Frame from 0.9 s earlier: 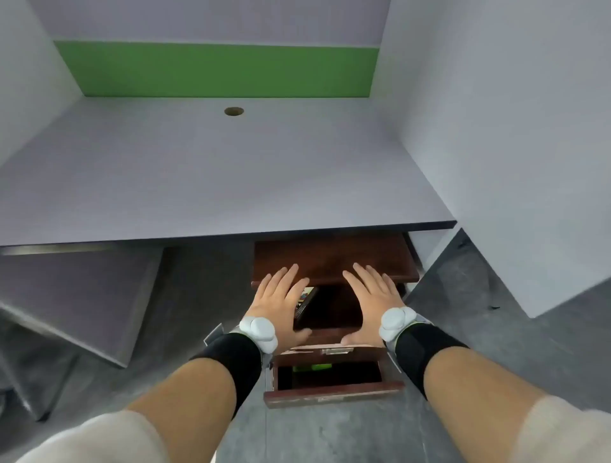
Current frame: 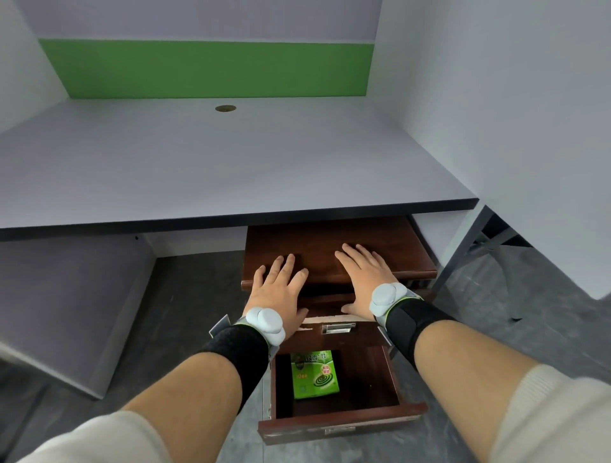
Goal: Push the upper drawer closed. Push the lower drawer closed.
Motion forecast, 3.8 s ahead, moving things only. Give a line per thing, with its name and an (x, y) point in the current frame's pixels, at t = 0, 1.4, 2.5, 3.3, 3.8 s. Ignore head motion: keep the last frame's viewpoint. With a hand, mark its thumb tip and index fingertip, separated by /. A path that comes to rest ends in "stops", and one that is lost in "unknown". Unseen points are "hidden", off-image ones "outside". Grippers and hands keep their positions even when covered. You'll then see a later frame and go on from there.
wooden drawer with lock and peeling front: (332, 329) (332, 305) stops
wooden drawer with green box inside: (339, 412) (339, 416) (335, 376) (331, 350) (321, 336)
brown wooden cabinet: (332, 263) (332, 263) (332, 263) (332, 263) (311, 249)
left hand: (306, 306)/(305, 268) (305, 427)/(305, 386) (307, 390)/(311, 378) (300, 370)/(306, 352) (295, 362)/(298, 339)
right hand: (341, 305)/(338, 249) (357, 414)/(351, 373) (368, 374)/(363, 356) (359, 356)/(361, 338) (350, 344)/(351, 318)

